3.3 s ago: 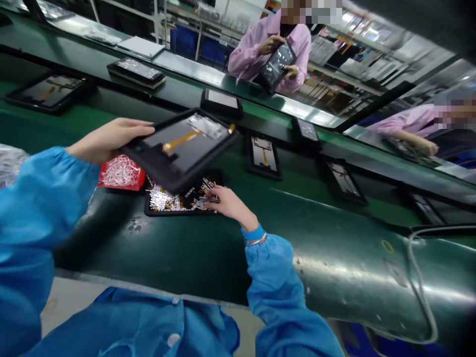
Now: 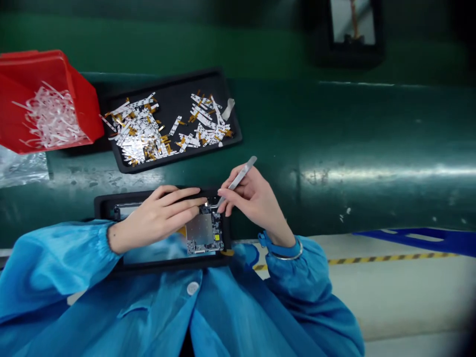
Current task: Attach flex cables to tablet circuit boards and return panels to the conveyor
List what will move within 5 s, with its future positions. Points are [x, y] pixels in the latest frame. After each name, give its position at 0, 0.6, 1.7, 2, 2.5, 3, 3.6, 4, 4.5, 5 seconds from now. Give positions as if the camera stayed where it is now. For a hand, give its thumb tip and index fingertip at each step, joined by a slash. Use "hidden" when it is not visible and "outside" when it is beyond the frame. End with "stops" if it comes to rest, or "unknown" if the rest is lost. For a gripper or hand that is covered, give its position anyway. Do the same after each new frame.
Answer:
metal tweezers: [237, 180] [236, 179] [237, 179] [239, 179] [239, 180] [251, 185] [286, 212] [263, 254] [240, 276] [235, 272]
left hand: [189, 218]/[198, 213] [191, 218]/[204, 210] [192, 218]/[206, 210] [192, 218]/[207, 210] [192, 217]/[207, 209] [193, 220]/[208, 212] [193, 219]/[208, 211] [195, 221]/[213, 210] [219, 250]/[212, 237] [211, 234]/[206, 237]
right hand: [217, 190]/[230, 181] [216, 188]/[232, 180] [215, 190]/[233, 183] [216, 190]/[234, 181] [215, 193]/[235, 184] [226, 191]/[245, 188] [275, 205]/[280, 210] [261, 248]/[246, 251] [224, 263]/[220, 263] [223, 264]/[216, 259]

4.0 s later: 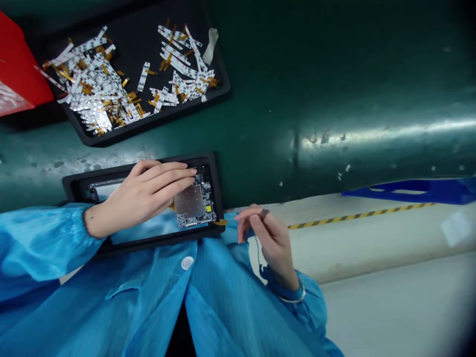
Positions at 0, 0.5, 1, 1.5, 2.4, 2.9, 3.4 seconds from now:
black tablet panel with exposed circuit board: [145, 202] [143, 208] [139, 214] [135, 212] [136, 210] stops
metal tweezers: [254, 220] [231, 243] [227, 241] [230, 240] [229, 241] [222, 244] [220, 243]
left hand: [179, 195]/[198, 180] [209, 221]/[201, 209] [197, 206]/[193, 210] [191, 204]/[188, 207] stops
right hand: [252, 214]/[236, 219] [215, 233]/[211, 233] [214, 234]/[206, 230] [217, 228]/[214, 230] [218, 228]/[214, 228] [213, 235]/[206, 228] [210, 234]/[205, 229]

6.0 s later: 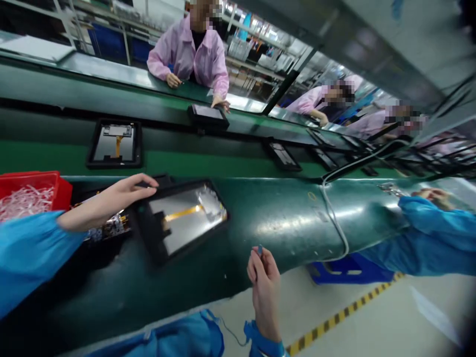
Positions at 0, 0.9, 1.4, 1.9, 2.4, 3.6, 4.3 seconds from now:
black tablet panel with exposed circuit board: [181, 218] [215, 154] stops
black tablet panel with exposed circuit board: [116, 144] hidden hidden hidden [78, 333] stops
metal tweezers: [260, 252] [235, 240] [206, 232] hidden hidden [164, 206] hidden
white flex cable with orange tab: hidden hidden hidden [164, 200] [166, 191] [146, 208] [134, 253]
right hand: [251, 250]/[250, 250] [228, 238]/[224, 240] [200, 232]/[198, 235] [163, 204]/[163, 205] [165, 197]/[166, 198] [143, 215]/[150, 210] [150, 244]/[131, 253]

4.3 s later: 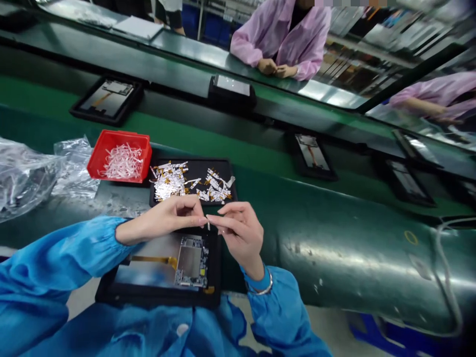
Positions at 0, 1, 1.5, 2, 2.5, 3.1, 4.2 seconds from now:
black tablet panel with exposed circuit board: [162, 264] [168, 259] stops
metal tweezers: hidden hidden hidden [242, 230] [234, 224] [234, 222] [228, 222]
white flex cable with orange tab: [207, 221] [193, 232] [196, 233] [199, 234] [202, 235] hidden [203, 237]
left hand: [210, 221]/[197, 227] [185, 225]/[189, 227] [187, 239]/[191, 242] [197, 234]/[202, 234] [203, 230]/[202, 233] [202, 242]/[200, 241] [188, 250]/[201, 242]
right hand: [219, 218]/[207, 220] [207, 236]/[199, 235] [206, 237]/[200, 237] [239, 219]/[231, 231] [228, 217]/[227, 228] [223, 221]/[227, 225] [214, 225]/[225, 220]

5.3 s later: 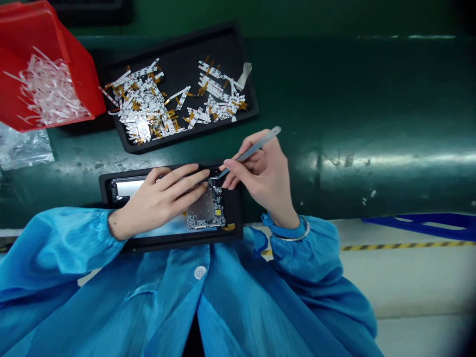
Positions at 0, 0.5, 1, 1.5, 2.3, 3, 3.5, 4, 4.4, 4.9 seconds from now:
metal tweezers: [249, 152] [282, 215] [251, 256] [239, 252] [223, 249] [221, 241] [232, 237] [233, 236] [239, 228] [241, 221]
left hand: [191, 195]/[205, 187] [185, 197]/[211, 189] [195, 196]/[211, 189] [218, 225]/[215, 214] [205, 212]/[203, 208] [200, 225]/[210, 218] [201, 226]/[212, 226] [199, 227]/[214, 227] [200, 237]/[219, 230] [193, 223]/[218, 231]
right hand: [222, 161]/[245, 154] [272, 211]/[266, 230] [236, 243]/[232, 236] [227, 236]/[223, 235] [224, 237]/[217, 233] [222, 234]/[215, 229] [219, 226]/[219, 229] [219, 226]/[222, 231] [221, 224]/[236, 230] [217, 224]/[239, 220]

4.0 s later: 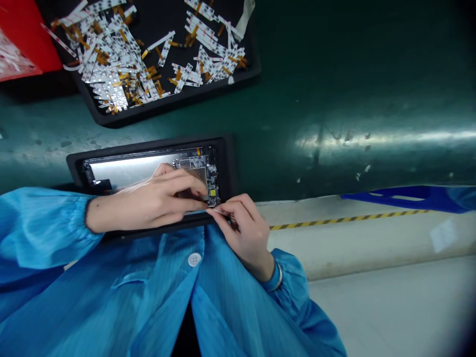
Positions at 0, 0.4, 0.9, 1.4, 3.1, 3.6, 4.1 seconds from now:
black tablet panel with exposed circuit board: [152, 187] [155, 188] [157, 189] [157, 190] outside outside outside
metal tweezers: [228, 217] [234, 209] [236, 201] [234, 201] [349, 153] [345, 154] outside
left hand: [191, 210]/[208, 210] [192, 221]/[213, 213] [184, 207]/[213, 214] [198, 208]/[209, 198] unknown
right hand: [212, 208]/[216, 214] [215, 206]/[232, 212] [211, 206]/[234, 201] [211, 207]/[233, 200] [344, 144]/[322, 161] [336, 145]/[314, 162] outside

